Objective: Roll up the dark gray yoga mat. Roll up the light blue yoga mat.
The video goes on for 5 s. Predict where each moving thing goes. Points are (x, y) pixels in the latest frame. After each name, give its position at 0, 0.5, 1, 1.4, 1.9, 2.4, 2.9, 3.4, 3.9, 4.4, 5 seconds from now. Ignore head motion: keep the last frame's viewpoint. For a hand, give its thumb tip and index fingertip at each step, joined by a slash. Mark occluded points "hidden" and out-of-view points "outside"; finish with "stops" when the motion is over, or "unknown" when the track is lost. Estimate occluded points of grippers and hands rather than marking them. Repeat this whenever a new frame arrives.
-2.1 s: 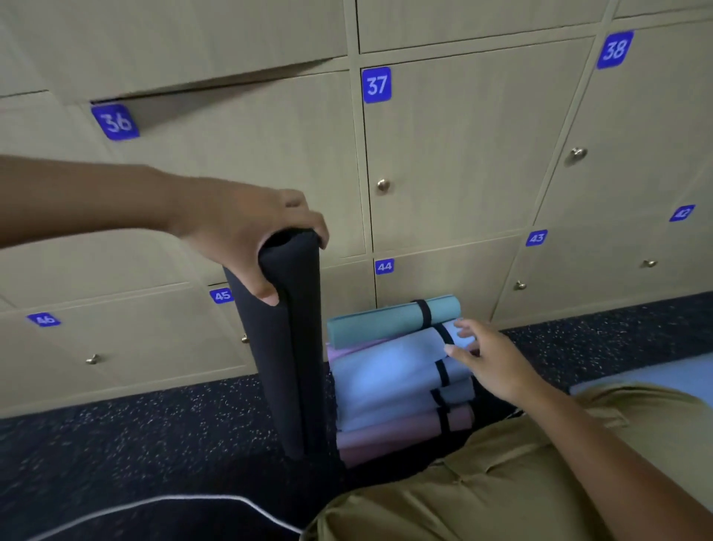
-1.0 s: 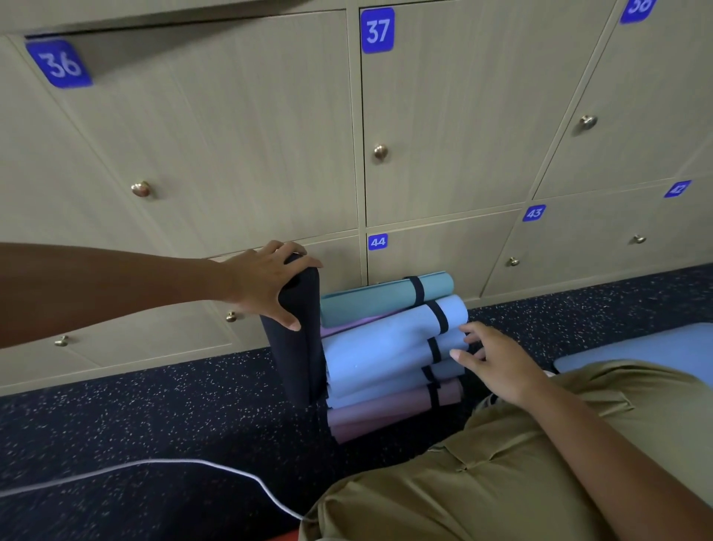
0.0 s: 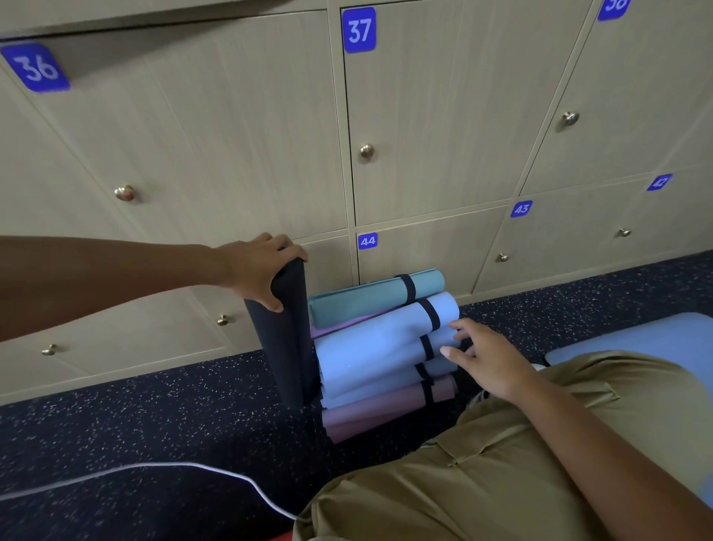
dark gray rolled yoga mat: (285, 337) (273, 334) (270, 334) (275, 334) (272, 339) (272, 339) hidden hidden hidden hidden hidden
light blue yoga mat with gray underside: (663, 339) (663, 339) (663, 339) (663, 339) (663, 339) (663, 339) (663, 339) (663, 339) (709, 343) outside outside
left hand: (282, 309)/(306, 258) (274, 303)/(285, 250) (290, 292)/(300, 241) (293, 282)/(297, 250) (367, 256)/(369, 238) (564, 266)/(559, 252) (654, 313)/(642, 299) (618, 295)/(597, 288) (612, 297)/(590, 291) (618, 311)/(595, 308) outside
right hand: (444, 347)/(448, 324) (443, 348)/(447, 326) (439, 347)/(443, 323) (440, 346)/(444, 324) (489, 304)/(492, 292) (671, 298)/(675, 287) (693, 387)/(699, 385) (584, 366)/(595, 360) (553, 388)/(584, 368) (589, 381)/(578, 377) outside

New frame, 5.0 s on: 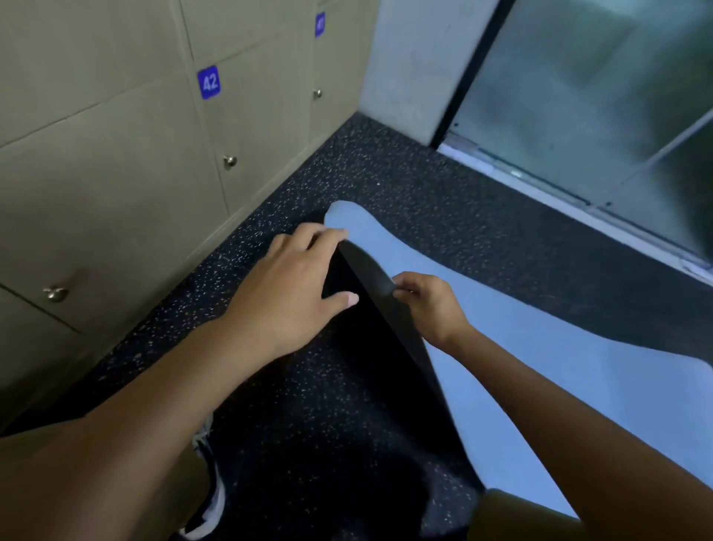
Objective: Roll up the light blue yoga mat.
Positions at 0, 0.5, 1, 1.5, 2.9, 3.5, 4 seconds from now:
light blue yoga mat with gray underside: (540, 374) (647, 439) (702, 454) outside outside (661, 423) (522, 403)
left hand: (358, 292)/(347, 227) (491, 250)/(476, 254) outside unknown
right hand: (398, 296)/(390, 296) (519, 330)/(522, 333) (689, 445)/(637, 446) outside unknown

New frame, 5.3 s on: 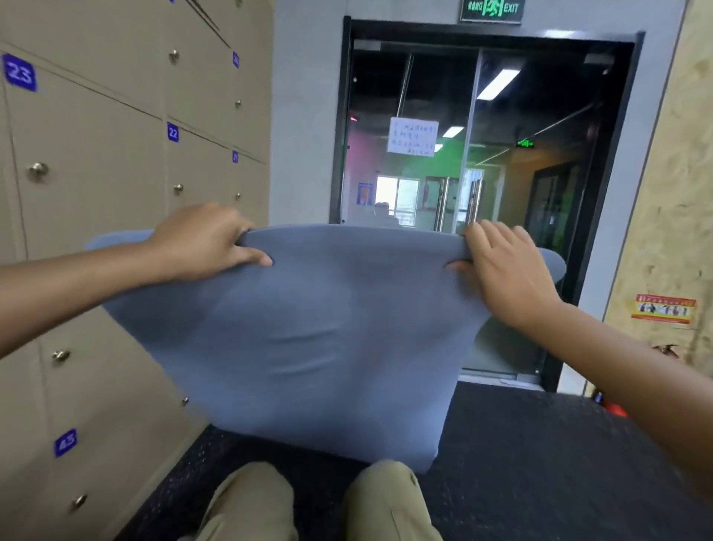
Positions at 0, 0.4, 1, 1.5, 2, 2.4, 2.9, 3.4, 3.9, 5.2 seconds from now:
light blue yoga mat with gray underside: (329, 346) (325, 471) outside outside outside outside outside outside outside outside
left hand: (270, 257)/(227, 255) (230, 445)/(174, 445) outside outside outside outside outside outside outside outside
right hand: (455, 252)/(475, 250) (455, 454)/(454, 426) outside outside outside outside outside outside outside outside

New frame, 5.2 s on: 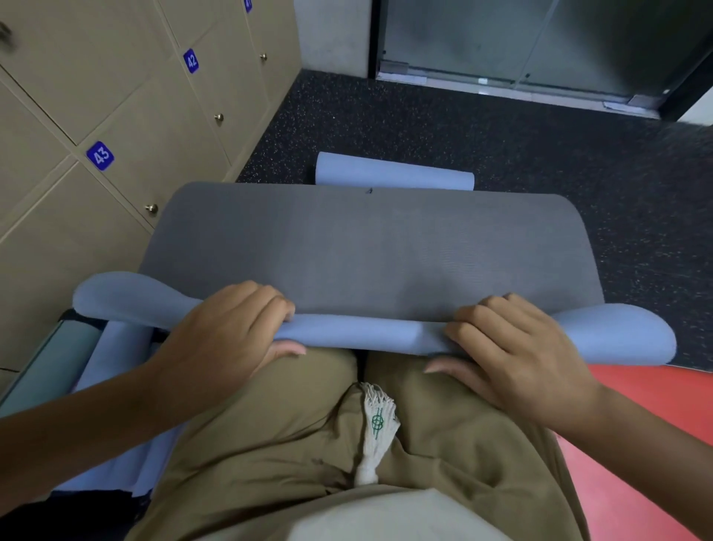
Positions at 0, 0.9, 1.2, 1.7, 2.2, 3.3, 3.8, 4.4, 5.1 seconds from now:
light blue yoga mat with gray underside: (373, 265) (366, 243) (364, 242) (369, 233) (374, 220) (375, 191) (379, 192) (379, 180) (378, 165)
left hand: (309, 340)/(279, 315) (308, 272)/(295, 282) (315, 298)/(295, 278) (316, 249)/(305, 260) (338, 274)/(317, 239) (351, 232)/(337, 202) (350, 197)/(345, 197) (359, 200)/(343, 168) (361, 167)/(354, 150)
right hand: (431, 344)/(460, 330) (428, 284)/(441, 271) (424, 272)/(444, 267) (419, 261)/(443, 259) (420, 226)/(437, 238) (415, 189)/(422, 210) (416, 215)/(433, 188) (412, 167)/(425, 186) (407, 166)/(414, 165)

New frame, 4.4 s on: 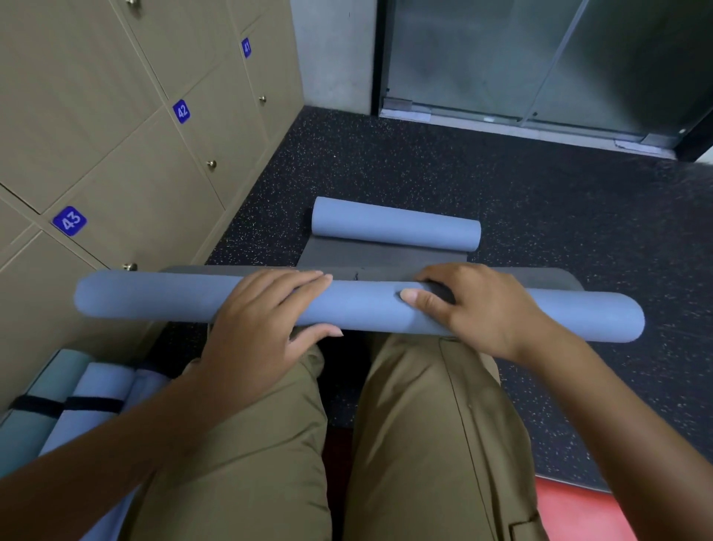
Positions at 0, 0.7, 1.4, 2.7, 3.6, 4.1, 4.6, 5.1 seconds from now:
light blue yoga mat with gray underside: (365, 296) (365, 274) (370, 257) (385, 211) hidden hidden hidden outside
left hand: (340, 322)/(321, 278) (343, 283)/(335, 256) (343, 263)/(332, 247) (359, 208)/(325, 164) unknown
right hand: (405, 289)/(423, 299) (400, 281)/(410, 267) (398, 274)/(420, 233) (423, 215)/(435, 162) unknown

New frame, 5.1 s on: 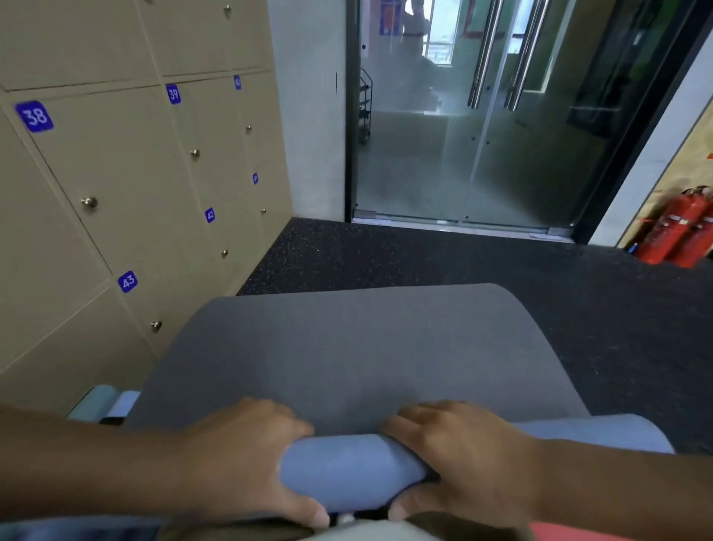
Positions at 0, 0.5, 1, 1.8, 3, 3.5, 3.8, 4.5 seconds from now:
light blue yoga mat with gray underside: (356, 413) (353, 400) (349, 396) (352, 376) (353, 347) (353, 339) (354, 333) (350, 317)
left hand: (332, 520)/(285, 461) (330, 472)/(330, 419) (329, 438)/(334, 400) (326, 396)/(339, 372) (332, 348)/(339, 338) (333, 360)/(336, 333) (331, 341)/(335, 332) (341, 330)/(333, 309)
right hand: (386, 513)/(387, 450) (387, 462)/(375, 420) (381, 444)/(360, 404) (390, 410)/(368, 375) (373, 362)/(363, 344) (374, 329)/(375, 322) (382, 338)/(376, 310) (374, 294)/(379, 311)

